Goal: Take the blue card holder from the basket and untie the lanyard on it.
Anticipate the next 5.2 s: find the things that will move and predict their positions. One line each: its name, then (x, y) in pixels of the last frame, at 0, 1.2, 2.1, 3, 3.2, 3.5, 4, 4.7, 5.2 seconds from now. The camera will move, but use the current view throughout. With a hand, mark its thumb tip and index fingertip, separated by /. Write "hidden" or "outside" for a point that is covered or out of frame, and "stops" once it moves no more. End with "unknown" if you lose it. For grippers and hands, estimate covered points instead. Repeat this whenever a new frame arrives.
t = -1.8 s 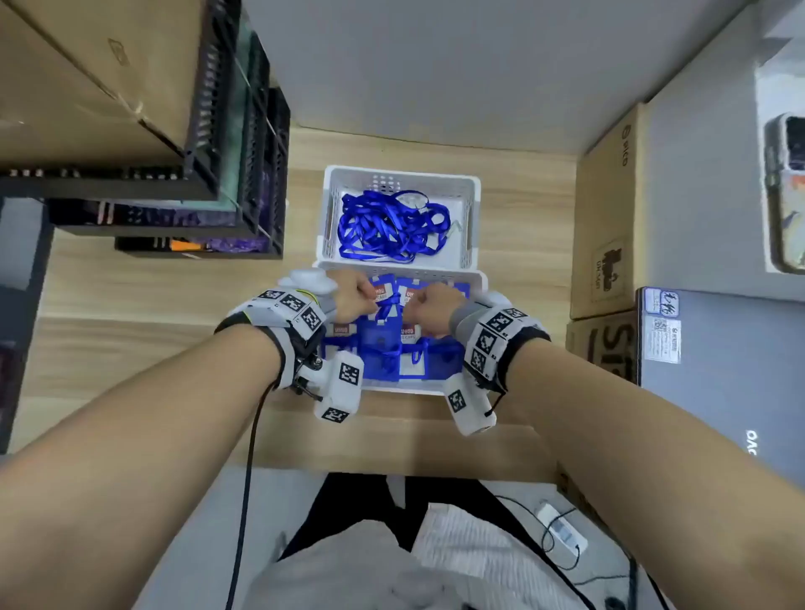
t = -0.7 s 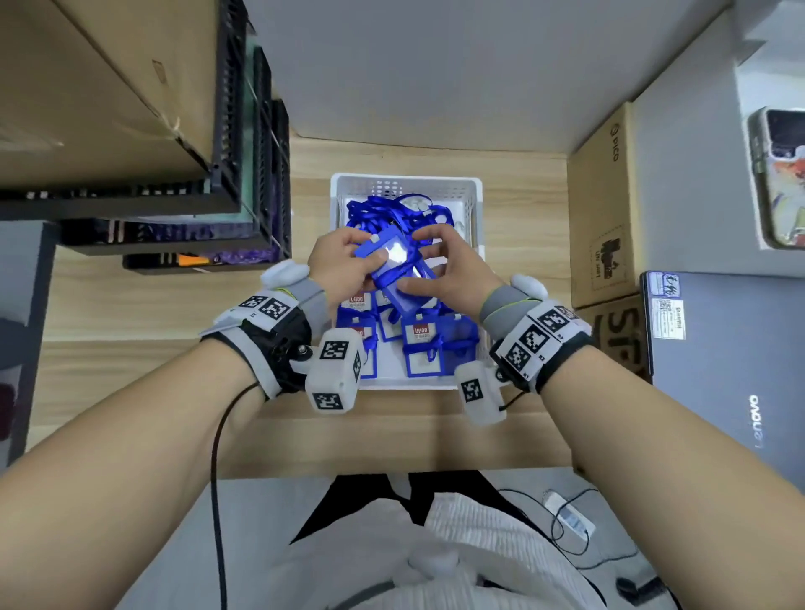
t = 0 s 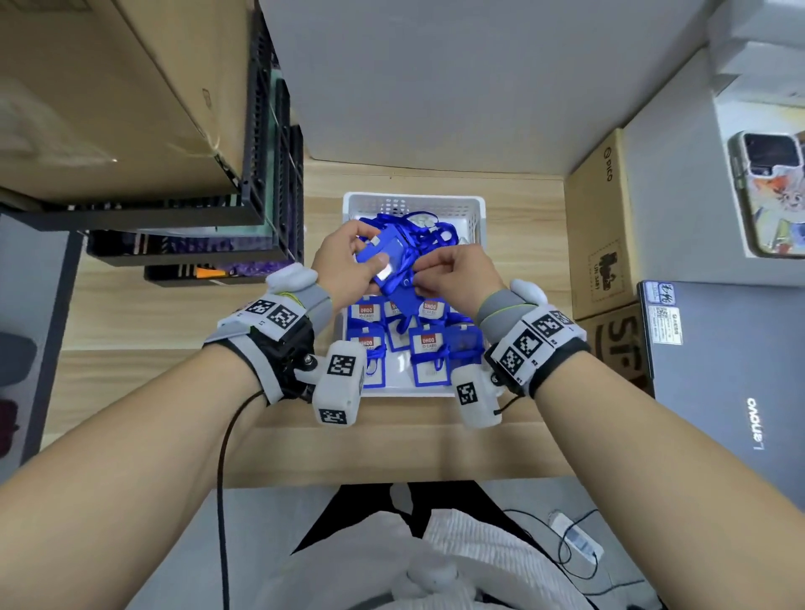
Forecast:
blue card holder: (391, 264) (393, 253) (392, 239) (397, 230) (402, 231) (402, 236) (385, 260) (391, 241) (373, 269)
blue lanyard with white clip: (398, 277) (400, 268) (396, 245) (399, 228) (390, 262) (384, 288) (437, 279) (446, 287) (449, 295)
left hand: (383, 253)/(381, 238) (395, 245)/(393, 235) (387, 224)/(381, 203) (384, 214)/(374, 187) (396, 220)/(382, 180) (388, 223)/(385, 187) (385, 243)/(410, 215) (409, 246)/(402, 241) (405, 249)/(408, 230)
right hand: (415, 277)/(412, 275) (426, 254)/(422, 272) (410, 240)/(415, 260) (441, 239)/(429, 212) (412, 219)/(412, 226) (429, 250)/(435, 229) (425, 226)/(412, 230) (425, 218)/(444, 246) (431, 212)/(435, 237)

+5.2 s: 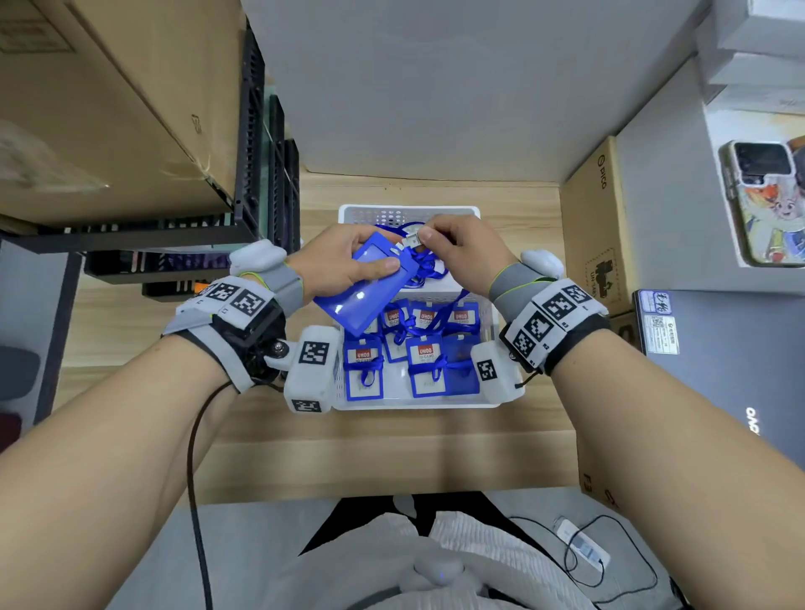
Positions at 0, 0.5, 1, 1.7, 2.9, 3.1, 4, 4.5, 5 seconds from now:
blue card holder: (367, 284) (363, 280) (394, 275) (390, 278) (393, 272) (380, 274) (410, 286) (399, 281) (377, 292)
blue lanyard with white clip: (443, 308) (455, 295) (457, 285) (457, 284) (477, 270) (522, 231) (536, 240) (520, 262) (520, 262)
left hand: (398, 264)/(401, 245) (376, 248)/(389, 248) (411, 227)/(418, 233) (420, 232)/(416, 241) (421, 229)/(423, 223) (405, 236)/(403, 233) (417, 278)/(408, 259) (415, 269)/(389, 282) (385, 281)/(374, 289)
right hand: (424, 226)/(428, 251) (442, 216)/(444, 240) (435, 218)/(434, 234) (425, 229)/(425, 230) (471, 198)/(474, 203) (573, 104)/(581, 122) (505, 262)/(508, 262) (486, 220)/(483, 211) (439, 260)/(442, 270)

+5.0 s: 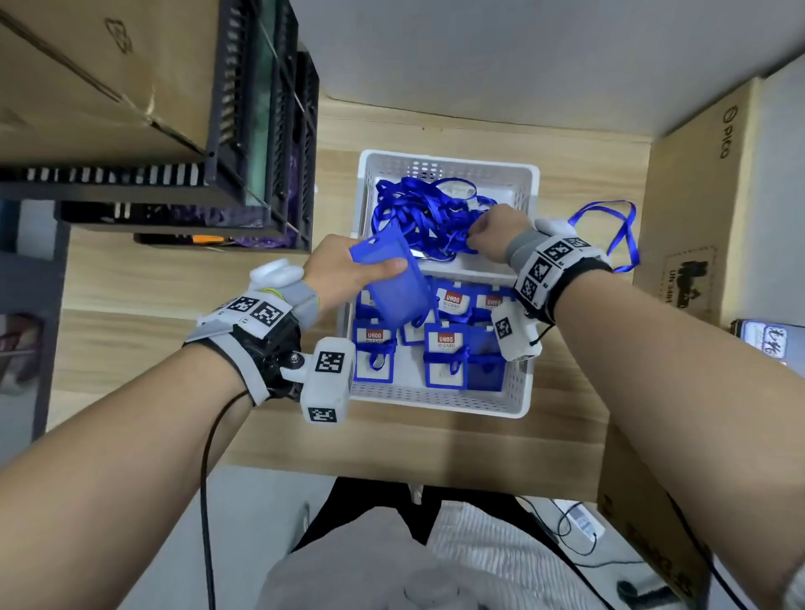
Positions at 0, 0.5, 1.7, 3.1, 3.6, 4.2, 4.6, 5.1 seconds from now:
blue card holder: (392, 275) (414, 260) (408, 210) (377, 252) (373, 248) (371, 262) (369, 268) (357, 281)
blue lanyard with white clip: hidden (481, 218) (478, 216) (465, 242) (469, 225) (463, 246) (465, 243) (454, 253)
left hand: (403, 263)/(390, 270) (411, 245)/(452, 221) (452, 191)/(454, 172) (426, 212)/(414, 235) (416, 213)/(414, 226) (430, 221)/(406, 241) (432, 226)/(406, 247) (427, 229)/(404, 253)
right hand: (476, 234)/(478, 246) (493, 189)/(502, 203) (479, 145)/(479, 169) (426, 209)/(451, 226) (437, 207)/(441, 207) (440, 212)/(446, 229) (441, 206)/(441, 209) (446, 189)/(451, 225)

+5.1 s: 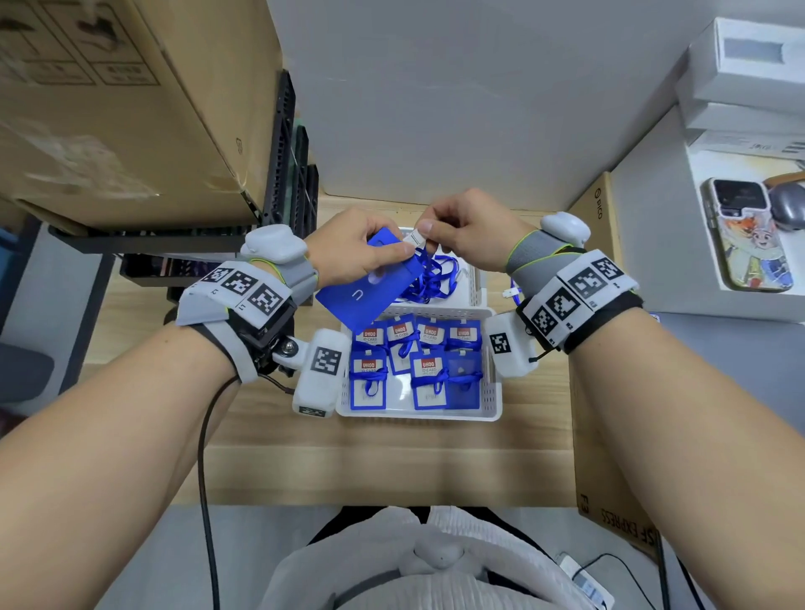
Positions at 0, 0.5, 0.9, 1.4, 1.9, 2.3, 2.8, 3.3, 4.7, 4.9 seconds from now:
blue card holder: (369, 282) (312, 302) (267, 356) (297, 285) (291, 233) (286, 226) (321, 248) (303, 220) (301, 246) (330, 283)
blue lanyard with white clip: (430, 260) (390, 247) (342, 215) (343, 273) (340, 268) (340, 282) (352, 285) (325, 272) (296, 255) (321, 273)
left hand: (413, 245)/(399, 262) (347, 255)/(339, 270) (288, 328)/(280, 322) (310, 266)/(317, 261) (280, 202)/(299, 202) (275, 205)/(287, 194) (326, 219)/(322, 237) (299, 191)/(312, 210) (312, 227)/(287, 218) (334, 272)/(320, 243)
right hand: (422, 223)/(426, 244) (400, 260)/(436, 266) (375, 217)/(388, 202) (307, 211)/(333, 246) (310, 283)/(311, 307) (319, 272)/(325, 304) (343, 268)/(335, 263) (320, 273)/(335, 298) (313, 284)/(322, 313) (324, 243)/(350, 268)

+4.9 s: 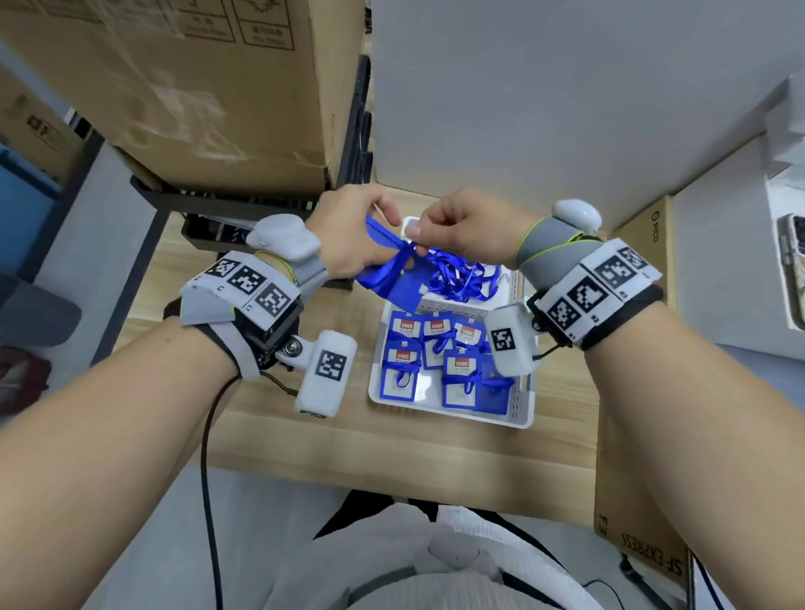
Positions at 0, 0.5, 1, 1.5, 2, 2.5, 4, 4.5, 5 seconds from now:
blue card holder: (398, 268) (409, 213) (401, 213) (402, 202) (403, 196) (404, 202) (424, 226) (421, 223) (416, 238)
blue lanyard with white clip: (392, 257) (405, 214) (393, 214) (402, 197) (402, 194) (404, 193) (435, 198) (436, 196) (433, 217)
left hand: (403, 257)/(394, 228) (421, 201)/(413, 180) (374, 205)/(388, 185) (385, 170)/(432, 204) (372, 162)/(427, 196) (375, 167)/(431, 202) (431, 193)/(451, 219) (423, 192)/(442, 214) (421, 213)/(429, 240)
right hand: (403, 227)/(425, 255) (433, 240)/(434, 253) (400, 243)/(399, 248) (401, 215)/(411, 221) (385, 233)/(391, 231) (397, 221)/(403, 209) (444, 200)/(444, 198) (445, 202)/(441, 192) (442, 195)/(441, 195)

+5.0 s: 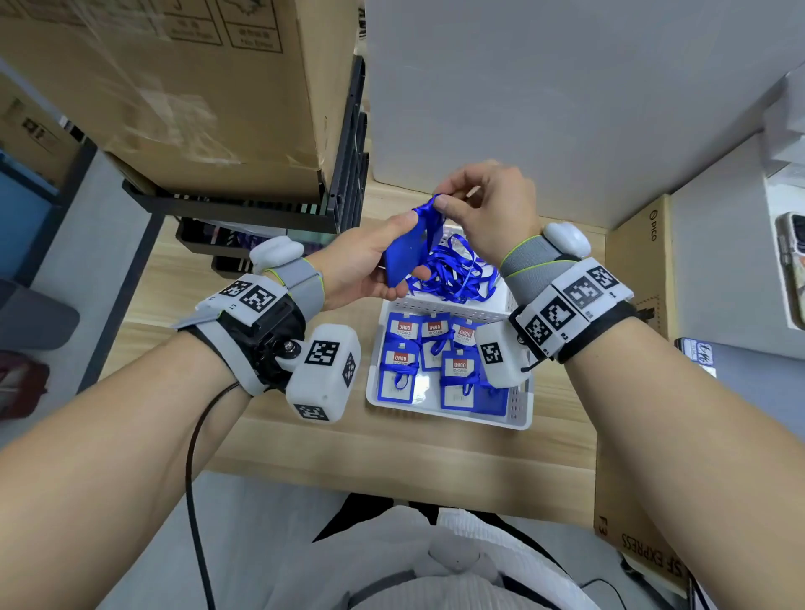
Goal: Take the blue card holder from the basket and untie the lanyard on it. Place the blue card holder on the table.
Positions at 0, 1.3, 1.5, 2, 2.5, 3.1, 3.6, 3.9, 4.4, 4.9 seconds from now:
blue card holder: (411, 241) (404, 236) (407, 246) (400, 237) (396, 228) (404, 254) (393, 265) (357, 281) (322, 331) (328, 319)
blue lanyard with white clip: (429, 220) (422, 219) (429, 225) (414, 217) (403, 215) (422, 241) (416, 256) (368, 278) (326, 331) (331, 319)
left hand: (416, 216)/(425, 242) (404, 212)/(414, 236) (409, 221)/(415, 247) (397, 214)/(410, 238) (402, 219)/(407, 229) (417, 244)/(417, 246) (406, 270)/(397, 268) (337, 305)/(351, 279) (327, 359)/(315, 325) (346, 345)/(315, 311)
right hand: (437, 197)/(436, 198) (435, 204)/(438, 208) (441, 184)/(441, 204) (420, 219)/(427, 213) (417, 233)/(399, 229) (427, 217)/(431, 215) (418, 231)/(430, 234) (393, 273)/(396, 264) (399, 307)/(399, 304) (415, 302)/(413, 303)

